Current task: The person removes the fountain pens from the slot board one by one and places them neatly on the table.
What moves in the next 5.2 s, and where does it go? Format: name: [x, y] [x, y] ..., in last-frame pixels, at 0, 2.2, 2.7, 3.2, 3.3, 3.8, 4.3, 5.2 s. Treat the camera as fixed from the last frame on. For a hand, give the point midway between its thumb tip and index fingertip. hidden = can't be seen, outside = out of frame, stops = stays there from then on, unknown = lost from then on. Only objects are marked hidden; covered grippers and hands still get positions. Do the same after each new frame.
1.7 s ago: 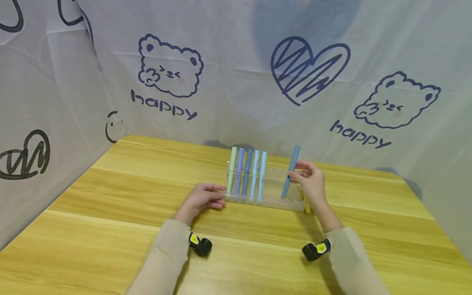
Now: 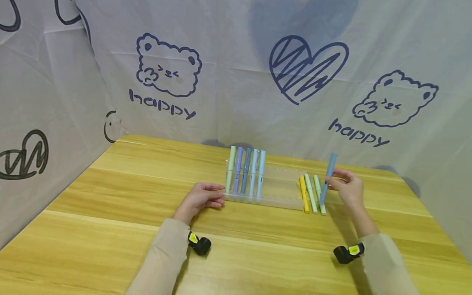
slate blue fountain pen: [328, 179] [326, 196] stops
right hand: [322, 172] [317, 188] [319, 184] [315, 180] [313, 179] [300, 177] [290, 176] [272, 175]

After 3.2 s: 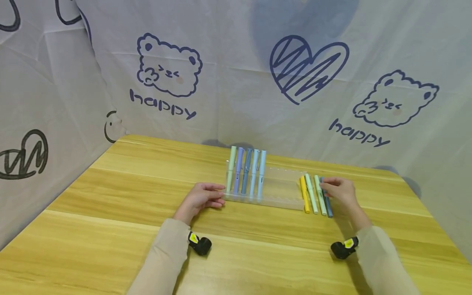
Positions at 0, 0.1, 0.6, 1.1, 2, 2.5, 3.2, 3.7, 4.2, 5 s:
right hand: [316, 180] [313, 179] [301, 177] [291, 176] [273, 175] [265, 173] [262, 172] [260, 172] [259, 172] [262, 170]

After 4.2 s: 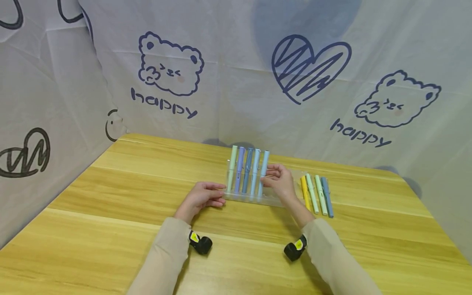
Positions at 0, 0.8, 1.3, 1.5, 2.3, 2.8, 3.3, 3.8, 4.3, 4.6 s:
light blue fountain pen: [263, 174] [266, 172] [271, 168] [274, 168] [288, 170] [302, 172] [316, 178] [328, 182] [338, 183] [339, 188]
right hand: [260, 172] [263, 170] [268, 164] [270, 164] [287, 163] [298, 166] [310, 170] [320, 173] [330, 175] [330, 181]

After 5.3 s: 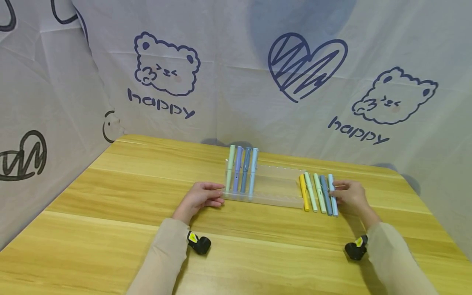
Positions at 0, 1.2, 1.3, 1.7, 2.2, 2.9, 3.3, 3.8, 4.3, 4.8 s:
right hand: [325, 187] [324, 176] [324, 175] [321, 173] [309, 172] [290, 172] [278, 172] [265, 172] [254, 172] [250, 170]

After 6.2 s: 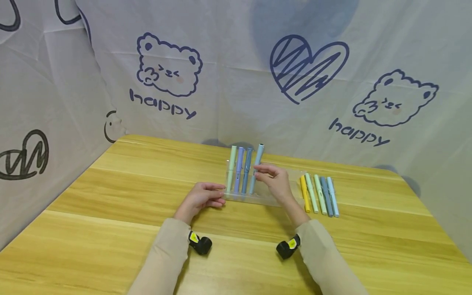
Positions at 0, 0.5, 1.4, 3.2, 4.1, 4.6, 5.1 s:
light blue fountain pen: [257, 169] [267, 169] [283, 175] [325, 181] [342, 188] [341, 195] [339, 197]
right hand: [252, 169] [261, 168] [278, 172] [317, 176] [332, 182] [332, 189] [331, 191]

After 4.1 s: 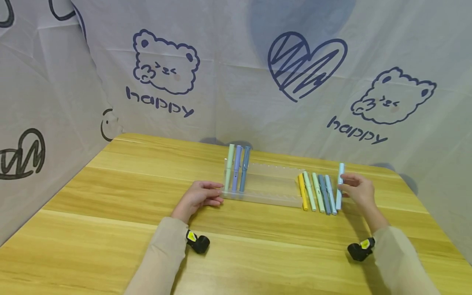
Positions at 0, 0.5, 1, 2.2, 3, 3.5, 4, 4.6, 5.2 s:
light blue fountain pen: [340, 186] [338, 193] stops
right hand: [330, 180] [330, 186] [329, 189] [322, 181] [304, 177] [291, 174] [276, 172] [261, 169] [251, 170]

